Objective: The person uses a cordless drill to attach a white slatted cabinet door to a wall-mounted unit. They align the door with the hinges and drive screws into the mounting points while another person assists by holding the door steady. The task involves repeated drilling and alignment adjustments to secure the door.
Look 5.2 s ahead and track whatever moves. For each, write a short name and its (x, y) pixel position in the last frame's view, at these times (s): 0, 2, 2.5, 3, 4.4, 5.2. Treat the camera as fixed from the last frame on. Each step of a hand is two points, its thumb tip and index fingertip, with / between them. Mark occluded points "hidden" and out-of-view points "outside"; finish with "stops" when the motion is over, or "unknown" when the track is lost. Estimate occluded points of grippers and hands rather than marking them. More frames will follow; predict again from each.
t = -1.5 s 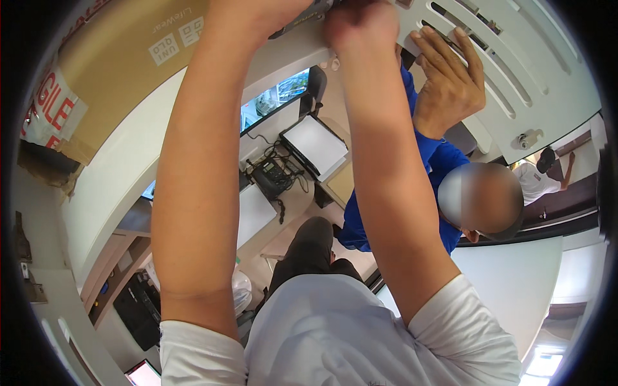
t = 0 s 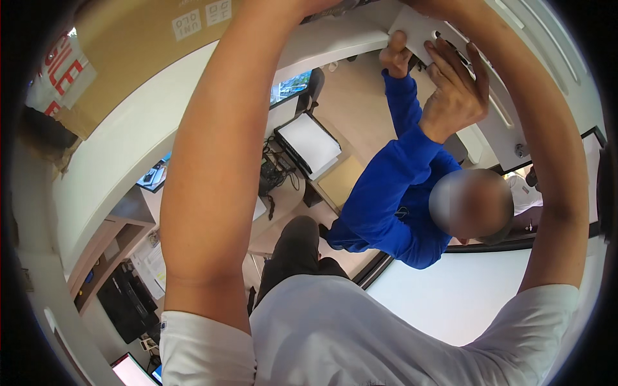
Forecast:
yellow and black cordless drill: (338, 7) outside (132, 159) (173, 249) (176, 248) (165, 259)
white slatted cabinet door: (507, 82) hidden (522, 73) hidden hidden hidden
left hand: outside outside (232, 229)/(212, 175) (200, 272)/(189, 250) (204, 263)/(193, 252) (201, 266)/(184, 253)

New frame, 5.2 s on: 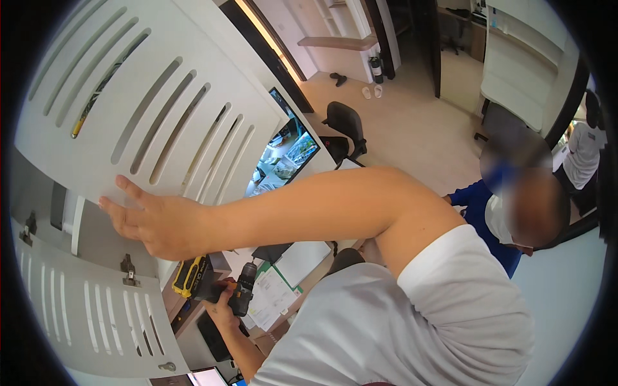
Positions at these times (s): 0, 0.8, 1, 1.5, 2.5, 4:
yellow and black cordless drill: (212, 285) (179, 266) (161, 224) (175, 136) (181, 128) (182, 122)
white slatted cabinet door: (154, 111) (193, 106) (258, 77) (263, 54) (272, 57) (276, 66)
left hand: (231, 289)/(225, 283) (205, 269)/(195, 258) (189, 226)/(179, 220) (196, 148)/(190, 145) (193, 135)/(188, 131) (198, 137)/(192, 126)
right hand: (155, 239)/(159, 224) (240, 231)/(235, 226) (271, 206)/(252, 204) (304, 186)/(261, 177) (325, 170)/(291, 163) (241, 225)/(223, 203)

